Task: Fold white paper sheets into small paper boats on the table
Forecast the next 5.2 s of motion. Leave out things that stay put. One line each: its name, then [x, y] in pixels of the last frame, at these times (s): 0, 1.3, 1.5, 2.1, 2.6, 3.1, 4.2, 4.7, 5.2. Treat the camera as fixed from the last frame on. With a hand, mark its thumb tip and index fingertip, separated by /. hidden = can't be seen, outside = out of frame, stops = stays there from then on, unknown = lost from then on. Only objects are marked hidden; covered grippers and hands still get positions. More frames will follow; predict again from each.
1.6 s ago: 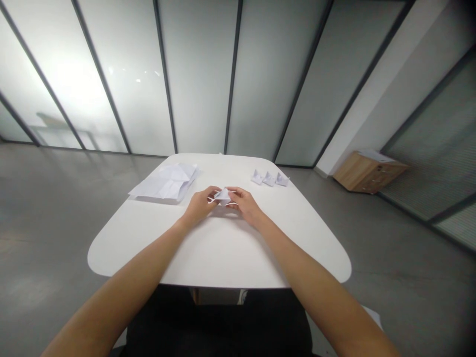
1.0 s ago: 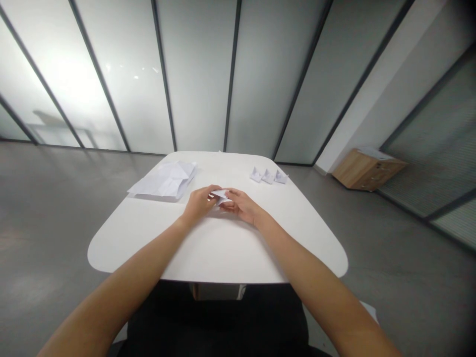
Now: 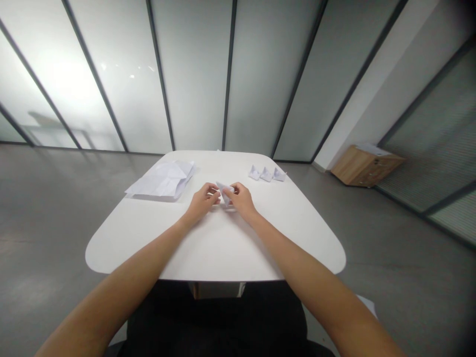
white folded paper sheet: [224, 193] [216, 187] [217, 187] [218, 188] [213, 190] [219, 194] [218, 196] [221, 195] [217, 194]
left hand: [220, 193]/[218, 190] [214, 187]/[217, 187] [213, 185]/[214, 184] [218, 192]/[215, 180] [210, 196]/[211, 182] [215, 188]/[220, 183] [219, 193]/[215, 180] [221, 193]/[221, 181] [211, 187]/[207, 180]
right hand: [223, 189]/[227, 191] [223, 190]/[226, 179] [224, 192]/[226, 179] [227, 188]/[226, 182] [221, 192]/[222, 188] [218, 196]/[222, 190] [223, 194]/[222, 193] [224, 191]/[233, 196] [226, 196]/[227, 187]

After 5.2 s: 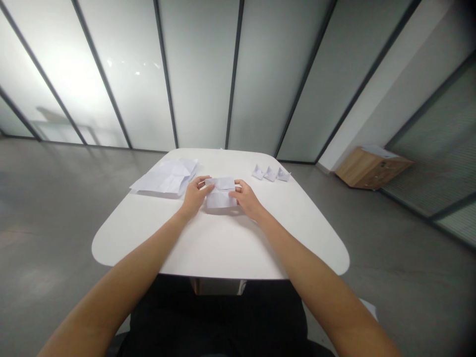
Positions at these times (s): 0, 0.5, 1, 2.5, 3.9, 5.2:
white folded paper sheet: [220, 192] [223, 194] [222, 190] [223, 183] [221, 185] [227, 198]
left hand: [215, 185]/[211, 178] [215, 187]/[212, 181] [220, 195]/[217, 191] [208, 182]/[205, 170] [214, 194]/[202, 168] [221, 194]/[224, 189]
right hand: [230, 194]/[230, 185] [231, 193]/[230, 184] [230, 185]/[228, 181] [239, 185]/[239, 177] [239, 181]/[241, 184] [242, 185]/[235, 185]

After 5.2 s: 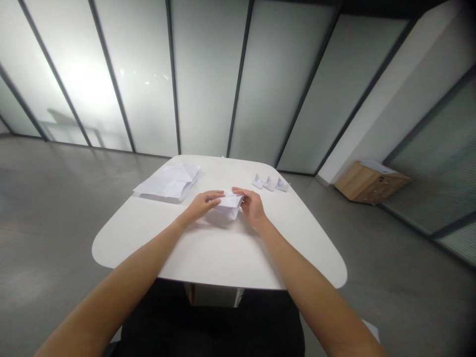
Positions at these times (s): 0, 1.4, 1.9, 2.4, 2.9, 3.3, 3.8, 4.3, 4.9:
white folded paper sheet: [228, 205] [224, 194] [223, 199] [228, 197] [229, 197] [225, 200] [223, 195] stops
left hand: [222, 201]/[226, 197] [215, 192]/[213, 188] [215, 192]/[217, 189] [217, 192]/[220, 192] [220, 196]/[220, 192] [213, 196]/[217, 195] [212, 191]/[214, 188] [208, 195]/[213, 192] [213, 196]/[211, 190]
right hand: [243, 193]/[236, 193] [239, 193]/[237, 188] [234, 198]/[234, 197] [241, 194]/[237, 189] [237, 196]/[237, 186] [233, 199]/[232, 191] [235, 199]/[231, 188] [233, 198]/[233, 186] [231, 198]/[229, 193]

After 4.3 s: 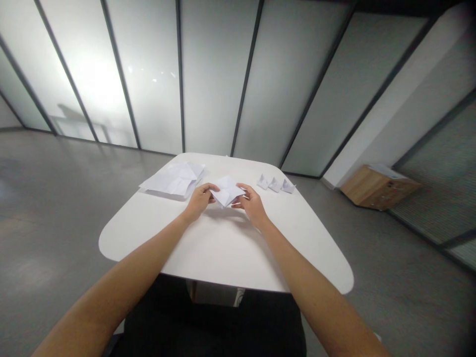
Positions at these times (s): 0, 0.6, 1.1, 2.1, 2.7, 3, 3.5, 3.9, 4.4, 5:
white folded paper sheet: [227, 192] [226, 195] [223, 193] [226, 189] [215, 185] [212, 183] [214, 184] [210, 193] [217, 196] [226, 199]
right hand: [238, 197]/[237, 185] [236, 197]/[233, 191] [228, 200]/[227, 187] [235, 200]/[234, 189] [227, 202]/[230, 183] [223, 200]/[226, 190] [226, 199]/[226, 198] [221, 209]/[220, 208] [222, 203]/[220, 201] [226, 199]/[223, 196]

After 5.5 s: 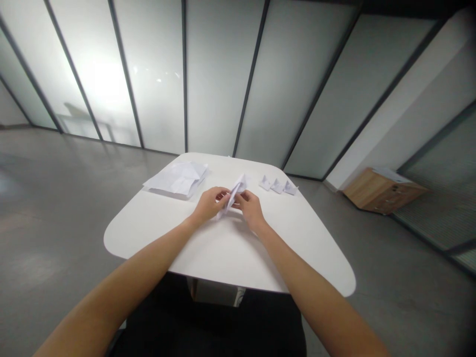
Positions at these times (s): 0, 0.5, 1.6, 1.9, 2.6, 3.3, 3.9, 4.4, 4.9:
white folded paper sheet: [234, 195] [230, 195] [228, 196] [226, 196] [229, 185] [225, 199] [176, 176] stops
small white paper boat: [265, 183] [265, 183] [265, 183] [265, 183] [265, 183] [265, 183] [265, 183] [266, 184] [231, 191]
left hand: [230, 200]/[232, 194] [218, 193]/[222, 189] [230, 199]/[229, 189] unknown
right hand: [235, 195]/[234, 195] [246, 190]/[244, 194] [239, 192]/[242, 191] [236, 193]/[236, 195] [261, 185]/[260, 187] [257, 194]/[255, 195] [257, 195]/[255, 194] [269, 191]/[271, 183] [240, 194]/[239, 194]

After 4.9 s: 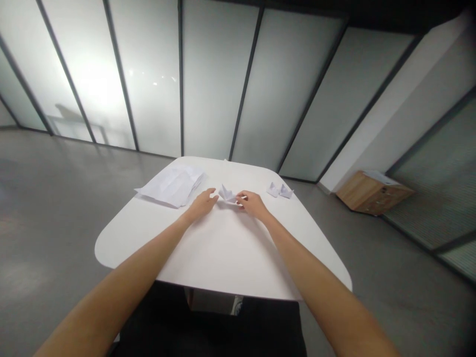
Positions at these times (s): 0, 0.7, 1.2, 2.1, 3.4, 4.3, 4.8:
small white paper boat: [227, 196] [229, 201] [226, 200] [227, 207] [226, 203] [226, 202] [231, 201]
left hand: [216, 198]/[217, 192] [227, 205]/[226, 196] [219, 202]/[220, 195] [225, 207]/[226, 197] [221, 195]/[220, 195] [225, 204]/[221, 202] [222, 201]/[222, 191]
right hand: [237, 198]/[235, 199] [232, 200]/[234, 197] [232, 195]/[230, 196] [234, 196]/[224, 203] [234, 196]/[229, 195] [233, 201]/[231, 201] [235, 198]/[233, 196]

